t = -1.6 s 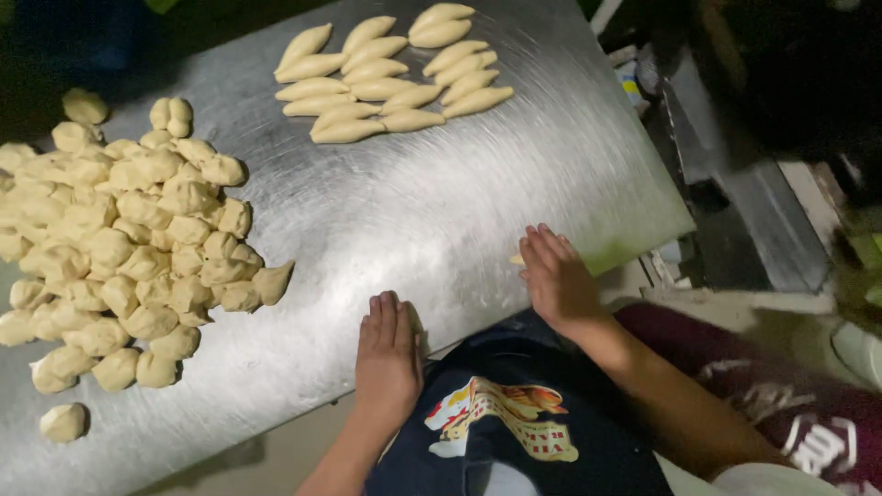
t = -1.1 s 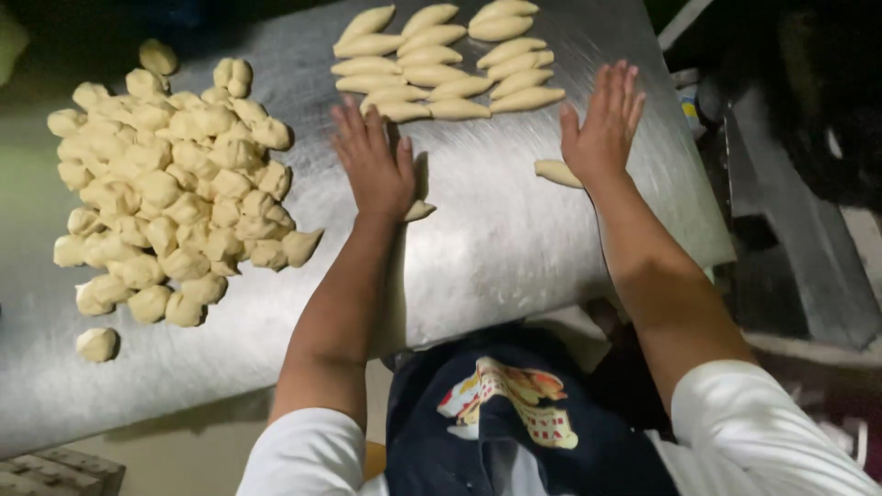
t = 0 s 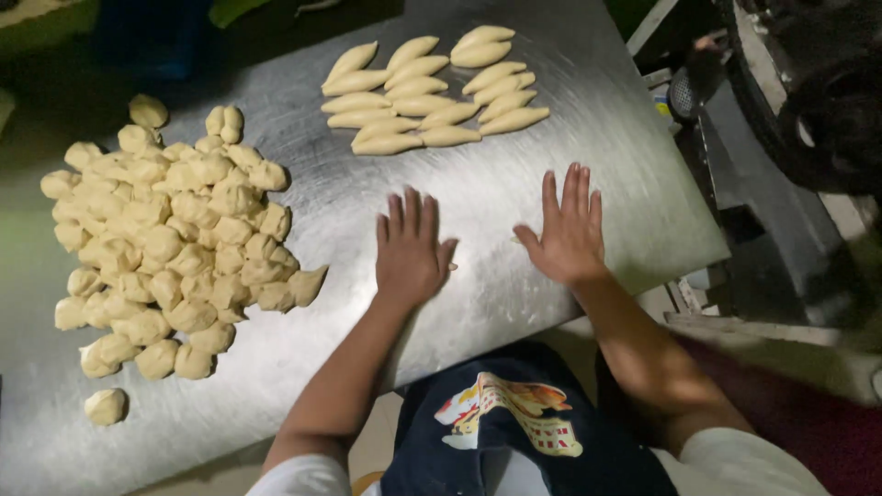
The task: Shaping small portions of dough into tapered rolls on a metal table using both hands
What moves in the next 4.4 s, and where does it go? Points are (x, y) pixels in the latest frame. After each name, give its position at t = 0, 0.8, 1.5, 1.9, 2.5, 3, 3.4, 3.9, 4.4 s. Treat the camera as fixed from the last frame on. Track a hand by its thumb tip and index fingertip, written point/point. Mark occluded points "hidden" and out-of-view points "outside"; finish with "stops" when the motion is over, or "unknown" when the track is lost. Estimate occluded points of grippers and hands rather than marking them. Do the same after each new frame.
tapered dough piece: (425, 266) (387, 303) (576, 40) (550, 29) stops
tapered dough piece: (549, 244) (567, 263) (582, 49) (551, 45) stops
tapered dough piece: (276, 295) (276, 295) (276, 295) (276, 295) (262, 306) (317, 335) (383, 315) (416, 254) hidden
tapered dough piece: (306, 285) (306, 285) (306, 285) (306, 285) (297, 296) (355, 331) (599, 237) (556, 229) hidden
left hand: (455, 240)/(428, 198) (404, 304)/(392, 283) (484, 265)/(466, 236) (332, 328)/(309, 305) (298, 312)/(284, 289) (331, 340)/(325, 334) (386, 324)/(372, 317) (451, 226)/(424, 195) (455, 270)/(425, 263)
right hand: (519, 227)/(551, 175) (550, 272)/(565, 254) (573, 70)/(570, 30) (414, 153)/(393, 118) (307, 308)/(295, 279) (381, 328)/(375, 315) (591, 247)/(588, 227) (514, 220)/(514, 191) (532, 227)/(563, 232)

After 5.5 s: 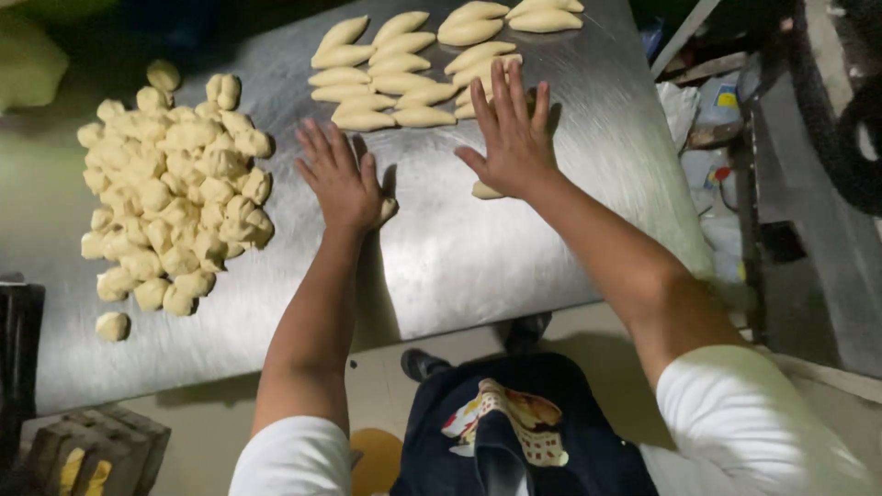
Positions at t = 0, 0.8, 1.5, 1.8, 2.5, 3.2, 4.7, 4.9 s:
tapered dough piece: (382, 209) (381, 296) (366, 232) (398, 307) (382, 266) (528, 162) (556, 57) (556, 57)
tapered dough piece: (492, 190) (518, 281) (502, 217) (513, 294) (499, 267) (537, 174) (557, 75) (557, 75)
tapered dough piece: hidden hidden hidden hidden hidden hidden (257, 320) (435, 261)
left hand: (373, 164)/(332, 132) (386, 313)/(377, 291) (349, 195)/(292, 171) (409, 314)/(384, 280) (392, 255)/(369, 215) (469, 277)/(422, 215) (234, 264)/(227, 241) (230, 257)/(223, 235)
right hand: (453, 164)/(471, 94) (524, 286)/(538, 263) (479, 170)/(503, 116) (504, 307)/(496, 267) (479, 278)/(491, 242) (506, 193)/(517, 150) (258, 316)/(249, 310) (425, 275)/(416, 265)

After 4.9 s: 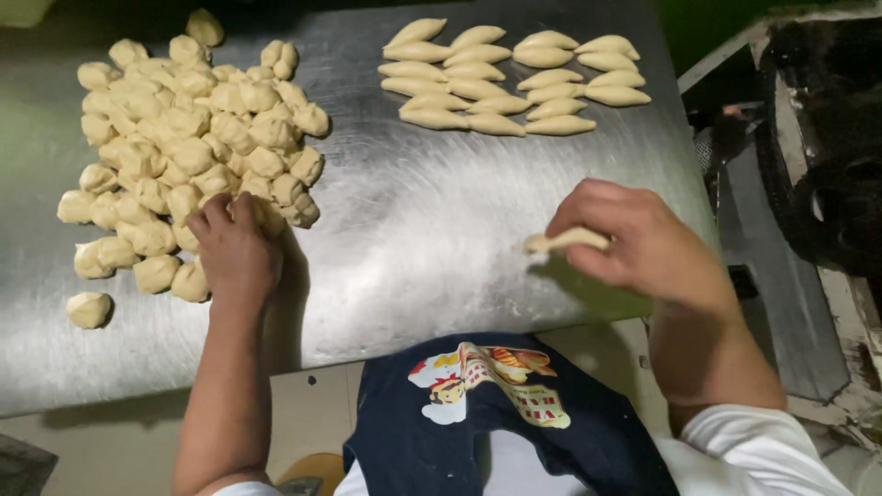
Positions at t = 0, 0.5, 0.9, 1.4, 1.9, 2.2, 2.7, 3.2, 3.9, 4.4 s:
tapered dough piece: (265, 216) (267, 182) (426, 291) (415, 265) (421, 250) (424, 241) (429, 227) (427, 274) (440, 296) (440, 210)
tapered dough piece: (565, 240) (534, 270) (537, 268) hidden hidden hidden (510, 241) (509, 273) (531, 280) (532, 204)
left hand: (260, 224)/(256, 198) (277, 187)/(271, 189) (420, 303)/(426, 279) (461, 217)/(428, 197) (459, 239)/(428, 235) (446, 297)/(420, 243) (429, 192)/(388, 147) (436, 287)/(429, 255) (455, 297)/(443, 258) (420, 137)/(380, 99)
right hand: (552, 253)/(540, 243) (529, 288)/(529, 250) (530, 279)/(528, 245) (497, 224)/(507, 216) (510, 230)/(532, 217) (506, 287)/(527, 244) (488, 211)/(505, 154) (501, 284)/(504, 248) (512, 297)/(535, 243) (538, 137)/(578, 96)

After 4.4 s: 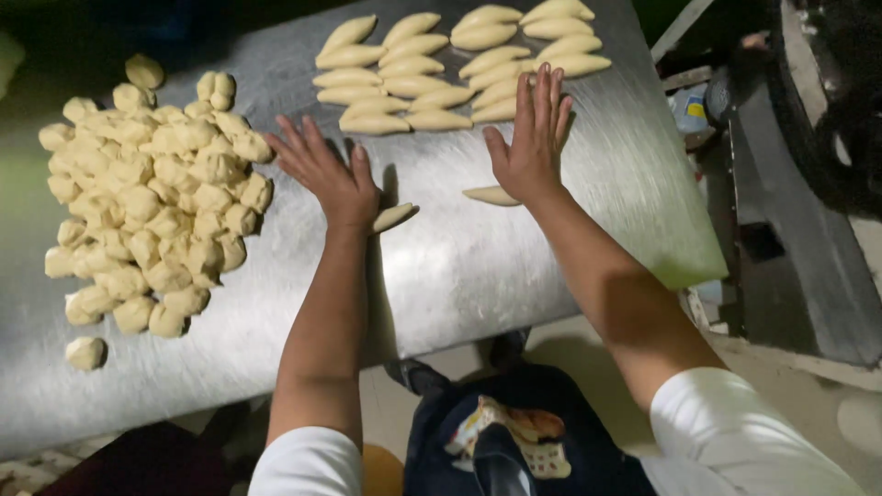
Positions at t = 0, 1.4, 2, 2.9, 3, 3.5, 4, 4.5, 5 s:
tapered dough piece: (390, 218) (575, 91) (583, 96) stops
tapered dough piece: (495, 196) (584, 99) (589, 115) stops
tapered dough piece: hidden hidden (222, 180) (287, 277) (317, 273) (341, 295) (346, 283) (351, 271) (356, 259)
tapered dough piece: (254, 146) (254, 146) (254, 146) (456, 249) (454, 254) hidden hidden hidden (422, 251)
left hand: (360, 145)/(307, 113) (522, 249)/(473, 214) (234, 172)/(224, 156) (273, 262)/(293, 254) (299, 290)/(317, 265) (372, 242)/(353, 214) (375, 299)/(351, 281) (352, 349)/(353, 311) (347, 217)/(315, 183)
right hand: (488, 124)/(524, 73) (555, 108)/(565, 51) (284, 154)/(258, 123) (471, 266)/(458, 255) (467, 267)/(454, 256) (400, 225)/(410, 201) (417, 233)/(452, 244) (427, 314)/(419, 287) (391, 209)/(389, 189)

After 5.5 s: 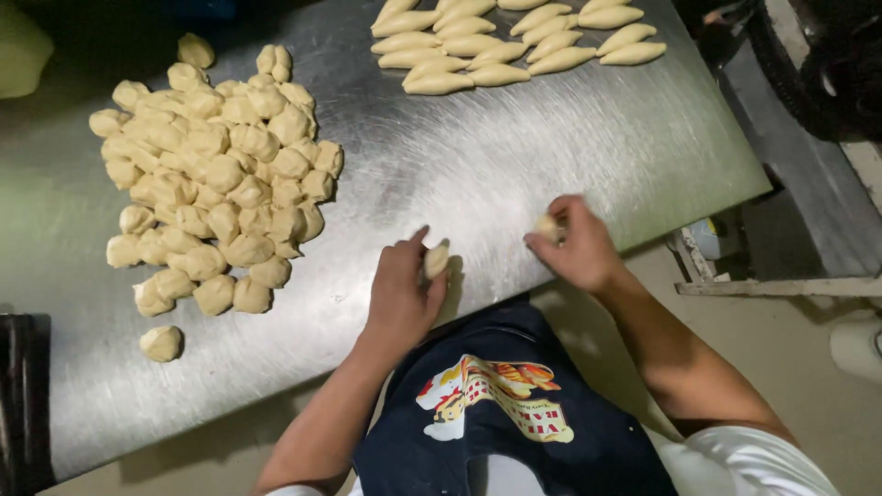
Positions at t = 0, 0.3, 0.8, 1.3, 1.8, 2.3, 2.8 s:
tapered dough piece: (436, 259) (461, 261) (431, 197) (459, 258) (483, 149) (499, 105) (499, 105)
tapered dough piece: (549, 227) (567, 215) (535, 160) (546, 218) (612, 80) (573, 80) (573, 80)
left hand: (443, 274)/(427, 232) (457, 274)/(451, 242) (405, 113)/(366, 86) (478, 267)/(457, 221) (493, 149)/(494, 144) (329, 173)/(306, 148) (274, 151)/(270, 138)
right hand: (532, 239)/(549, 206) (565, 213)/(573, 199) (504, 109)/(517, 46) (550, 225)/(547, 194) (627, 76)/(643, 54) (422, 131)/(414, 106) (275, 113)/(254, 102)

